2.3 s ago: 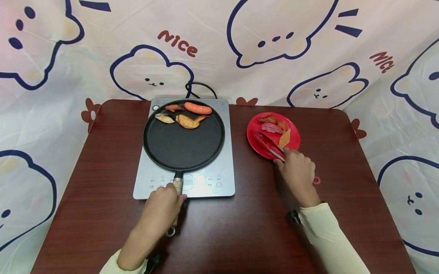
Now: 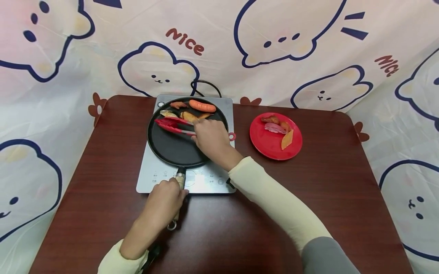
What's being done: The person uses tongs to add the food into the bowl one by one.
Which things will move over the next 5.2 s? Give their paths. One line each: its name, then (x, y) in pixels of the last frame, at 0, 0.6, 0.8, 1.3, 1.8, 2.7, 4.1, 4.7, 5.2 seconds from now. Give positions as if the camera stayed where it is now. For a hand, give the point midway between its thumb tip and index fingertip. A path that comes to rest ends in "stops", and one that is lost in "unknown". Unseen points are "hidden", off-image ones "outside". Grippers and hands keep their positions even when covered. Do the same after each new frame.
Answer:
red and steel tongs: (188, 128) (183, 129) (183, 129) (184, 130) (213, 125) (297, 139) (296, 139) (292, 133) (268, 129)
pink and white meat slice: (275, 128) (275, 128) (275, 128) (275, 128) (275, 128) (275, 128) (272, 131) (268, 123) (240, 120)
right hand: (190, 133) (186, 134) (186, 134) (185, 133) (212, 129) (298, 142) (296, 142) (292, 136) (266, 132)

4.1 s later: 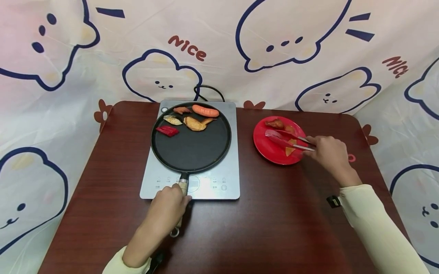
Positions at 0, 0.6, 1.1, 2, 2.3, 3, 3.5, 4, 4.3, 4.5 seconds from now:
red and steel tongs: (300, 142) (296, 137) (271, 133) (218, 134) (216, 136) (214, 135) (214, 135) (231, 127) (264, 126) (284, 131)
pink and white meat slice: (276, 135) (271, 127) (242, 125) (191, 132) stops
right hand: (301, 146) (297, 140) (270, 136) (220, 138) (217, 139) (216, 139) (214, 138) (233, 130) (266, 129) (285, 133)

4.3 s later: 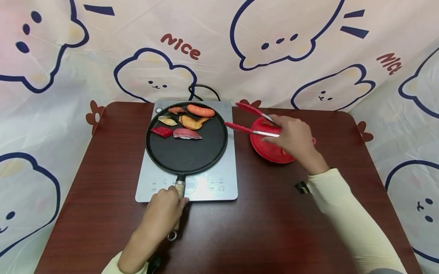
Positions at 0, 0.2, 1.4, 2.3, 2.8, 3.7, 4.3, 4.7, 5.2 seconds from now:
red and steel tongs: (261, 126) (280, 130) (298, 132) (293, 130) (267, 126) (242, 126) (242, 127) (255, 121) (301, 128)
brown chicken drumstick: (273, 123) (273, 123) (273, 123) (267, 121) (233, 122) (216, 131) stops
right hand: (262, 128) (282, 132) (298, 134) (294, 131) (266, 129) (243, 127) (242, 128) (255, 123) (301, 130)

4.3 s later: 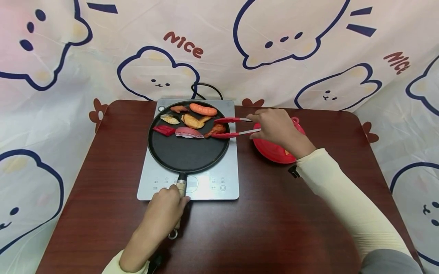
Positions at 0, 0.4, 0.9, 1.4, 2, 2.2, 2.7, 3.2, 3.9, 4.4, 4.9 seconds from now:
red and steel tongs: (245, 126) (257, 120) (304, 128) (314, 136) (313, 137) (312, 136) (307, 135) (305, 131) (301, 117) (281, 119) (247, 125)
brown chicken wing: (288, 128) (288, 128) (288, 128) (288, 128) (287, 130) (287, 129) (283, 129) (280, 124) (274, 108) (251, 110) (216, 122)
right hand: (245, 127) (258, 123) (305, 130) (315, 140) (312, 143) (312, 143) (308, 140) (307, 135) (302, 120) (281, 122) (247, 129)

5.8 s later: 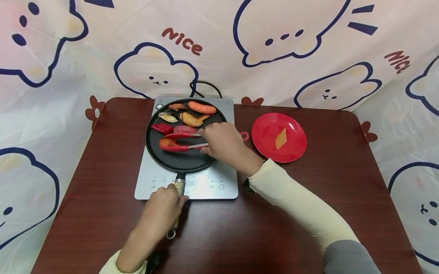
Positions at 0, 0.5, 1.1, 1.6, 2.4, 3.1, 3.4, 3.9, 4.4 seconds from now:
red and steel tongs: (195, 141) (192, 142) (192, 144) (213, 135) (301, 153) (299, 156) (298, 158) (297, 158) (294, 154)
yellow diamond-shaped food slice: (281, 139) (281, 139) (281, 139) (281, 139) (281, 139) (281, 139) (280, 137) (277, 139) (270, 137)
right hand: (196, 144) (193, 146) (193, 146) (215, 139) (296, 159) (297, 166) (295, 164) (295, 162) (292, 157)

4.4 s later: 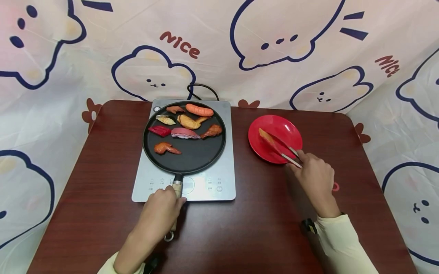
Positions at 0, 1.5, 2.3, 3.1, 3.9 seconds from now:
red and steel tongs: (290, 155) (226, 151) (225, 152) (262, 138) (287, 155)
yellow diamond-shaped food slice: (267, 137) (197, 149) stops
right hand: (288, 158) (226, 154) (225, 154) (258, 145) (281, 165)

